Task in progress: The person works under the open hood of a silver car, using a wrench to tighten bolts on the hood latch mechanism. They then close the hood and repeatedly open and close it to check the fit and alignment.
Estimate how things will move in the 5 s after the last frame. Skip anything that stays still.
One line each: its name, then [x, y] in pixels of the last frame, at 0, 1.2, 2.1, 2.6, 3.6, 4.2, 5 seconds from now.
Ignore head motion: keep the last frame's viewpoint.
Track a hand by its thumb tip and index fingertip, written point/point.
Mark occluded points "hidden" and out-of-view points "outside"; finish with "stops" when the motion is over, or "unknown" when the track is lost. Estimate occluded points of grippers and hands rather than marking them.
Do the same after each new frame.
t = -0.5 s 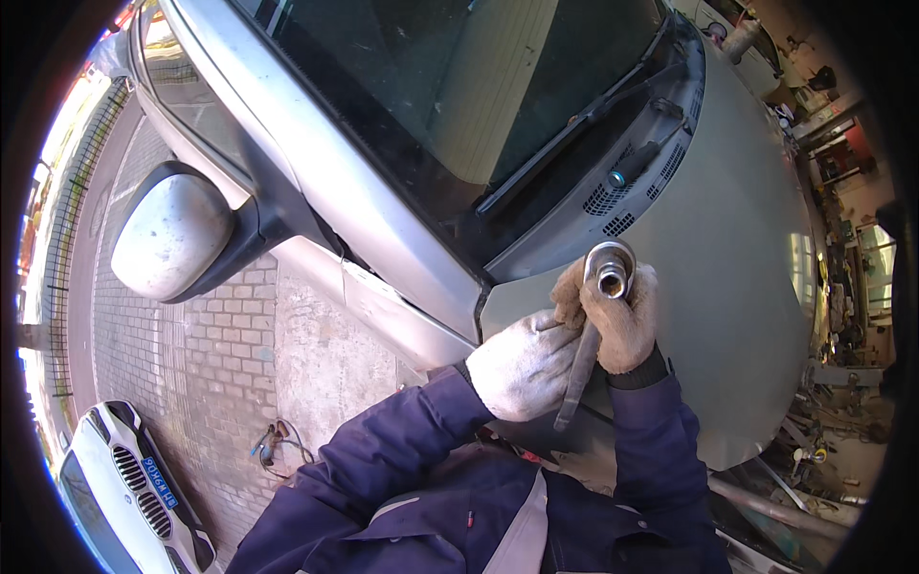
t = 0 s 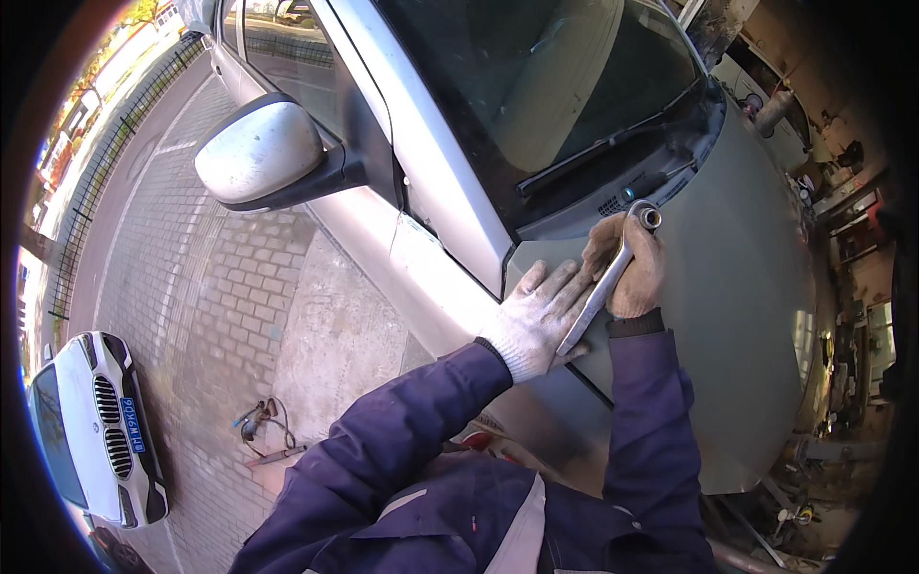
metal ratchet wrench with socket: [606, 284] [614, 539] [596, 551] [590, 544] [560, 564] [508, 566] [503, 564]
left hand: [578, 349]/[595, 283] [541, 366]/[523, 301] [510, 325]/[482, 265] [531, 350]/[510, 285] [524, 246]/[510, 177] [582, 256]/[583, 206] [584, 252]/[581, 201]
right hand: [628, 216]/[599, 233] [672, 528]/[659, 521] [651, 552]/[636, 547] [645, 540]/[629, 538] [605, 563]/[594, 557] [555, 572]/[537, 570] [542, 564]/[533, 559]

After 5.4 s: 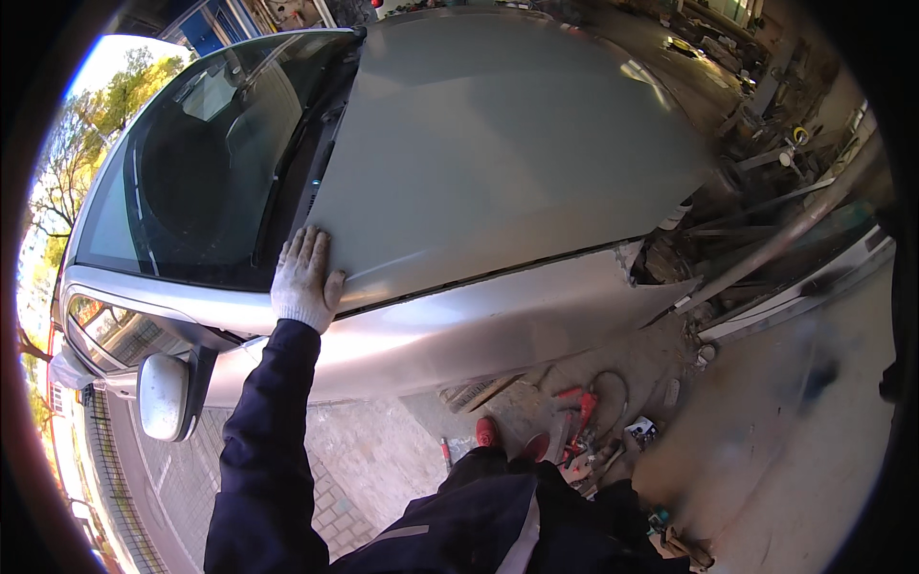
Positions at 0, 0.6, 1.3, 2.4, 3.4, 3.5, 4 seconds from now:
metal ratchet wrench with socket: [607, 464] [609, 474] [603, 472] [605, 473] [590, 484] stops
left hand: [335, 271]/[317, 231] [320, 273]/[308, 238] [332, 275]/[314, 241] [332, 272]/[316, 242] [325, 268]/[309, 236] [366, 262]/[345, 225] [571, 237]/[571, 181]
right hand: [627, 430]/[617, 441] [634, 441]/[622, 450] [611, 452]/[607, 462] [603, 460]/[601, 465] [592, 473]/[588, 477] [582, 482]/[581, 483] [590, 478]/[586, 482]

